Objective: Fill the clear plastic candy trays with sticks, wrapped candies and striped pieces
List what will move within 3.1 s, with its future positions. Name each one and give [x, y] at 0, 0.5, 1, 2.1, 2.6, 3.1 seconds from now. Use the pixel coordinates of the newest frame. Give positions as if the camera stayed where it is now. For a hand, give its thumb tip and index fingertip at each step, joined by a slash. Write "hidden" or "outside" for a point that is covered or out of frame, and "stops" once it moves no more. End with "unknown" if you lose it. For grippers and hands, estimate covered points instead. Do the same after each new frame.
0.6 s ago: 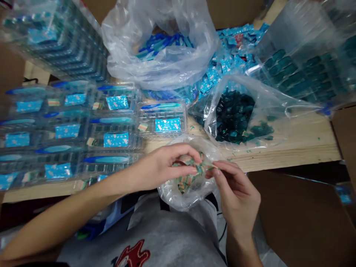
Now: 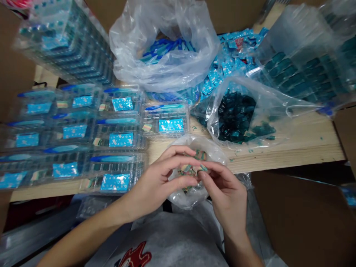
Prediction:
stack of striped candy pieces: [199, 169] [196, 170] [197, 169] [219, 164] [200, 175] [181, 174]
left hand: [192, 171]/[202, 167] [194, 172]/[204, 160] [193, 173]/[195, 174] [193, 169]/[197, 166] [191, 168]/[194, 172] [175, 178]/[179, 176]
right hand: [199, 171]/[200, 164] [198, 173]/[196, 165] [198, 174]/[197, 166] [217, 167]/[224, 160] [200, 177]/[202, 169] [188, 177]/[182, 165]

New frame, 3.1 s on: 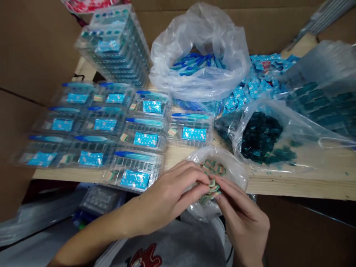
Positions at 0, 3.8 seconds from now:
left hand: [209, 192]/[212, 190] [84, 120]/[86, 120]

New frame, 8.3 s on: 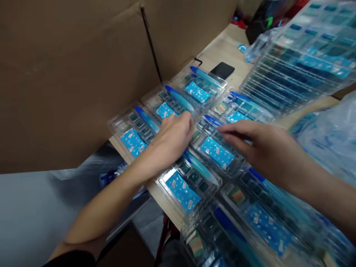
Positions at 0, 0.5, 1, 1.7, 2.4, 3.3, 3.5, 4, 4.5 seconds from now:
stack of striped candy pieces: hidden [199, 127] [221, 135] [217, 139] [220, 146] [221, 145] [222, 143] [219, 141] [197, 134]
left hand: [190, 130]/[191, 132] [198, 126]/[198, 123] [193, 133]/[188, 133] [214, 139]/[218, 137] [217, 147]/[227, 145] [213, 138]/[214, 141] [215, 142]/[221, 147] [216, 147]/[222, 137] [197, 128]/[195, 129]
right hand: [226, 136]/[214, 137] [202, 133]/[199, 129] [218, 132]/[221, 131] [221, 143]/[222, 142] [221, 147]/[214, 134] [223, 148]/[221, 143] [225, 147]/[225, 141] [221, 147]/[220, 140] [218, 140]/[218, 129]

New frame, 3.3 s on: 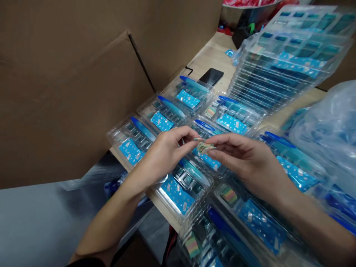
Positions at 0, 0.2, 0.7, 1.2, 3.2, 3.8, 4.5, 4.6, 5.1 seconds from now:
stack of striped candy pieces: [204, 147] [205, 145] [202, 143] [185, 139] [199, 166] stops
left hand: [199, 141]/[200, 144] [199, 144]/[205, 148] [200, 149]/[205, 140] [186, 133]/[185, 134] outside unknown
right hand: [205, 150]/[203, 145] [207, 148]/[206, 143] [204, 149]/[201, 143] [205, 142]/[204, 132] outside outside unknown

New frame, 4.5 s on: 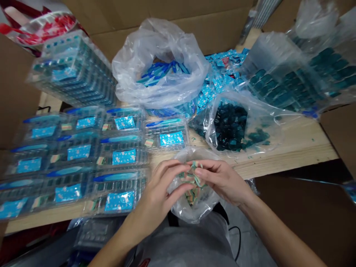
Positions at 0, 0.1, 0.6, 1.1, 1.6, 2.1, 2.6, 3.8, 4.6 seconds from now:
stack of striped candy pieces: [194, 171] [195, 171] [197, 168] [196, 170] [193, 173] [191, 172] [192, 174] [194, 179] [195, 184]
left hand: [187, 182]/[191, 169] [190, 178]/[192, 167] [184, 171]/[192, 171] [183, 175]/[193, 174] [186, 173]/[188, 177] [183, 169]/[186, 169] [190, 181]/[193, 176] [189, 177]/[194, 175] [190, 186]/[200, 171]
right hand: [194, 170]/[187, 169] [196, 167]/[188, 164] [193, 176]/[188, 162] [194, 176]/[193, 170] [198, 173]/[193, 168] [200, 175]/[200, 163] [196, 178]/[197, 175] [203, 181]/[205, 155] [201, 186]/[199, 179]

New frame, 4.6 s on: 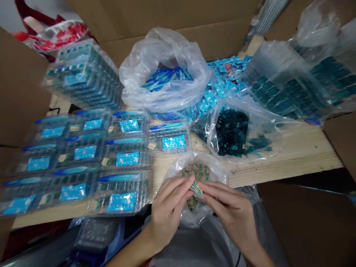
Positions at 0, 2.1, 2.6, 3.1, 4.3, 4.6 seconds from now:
stack of striped candy pieces: [196, 188] [3, 199] hidden hidden hidden hidden
left hand: [191, 191]/[201, 176] outside/[8, 200] unknown

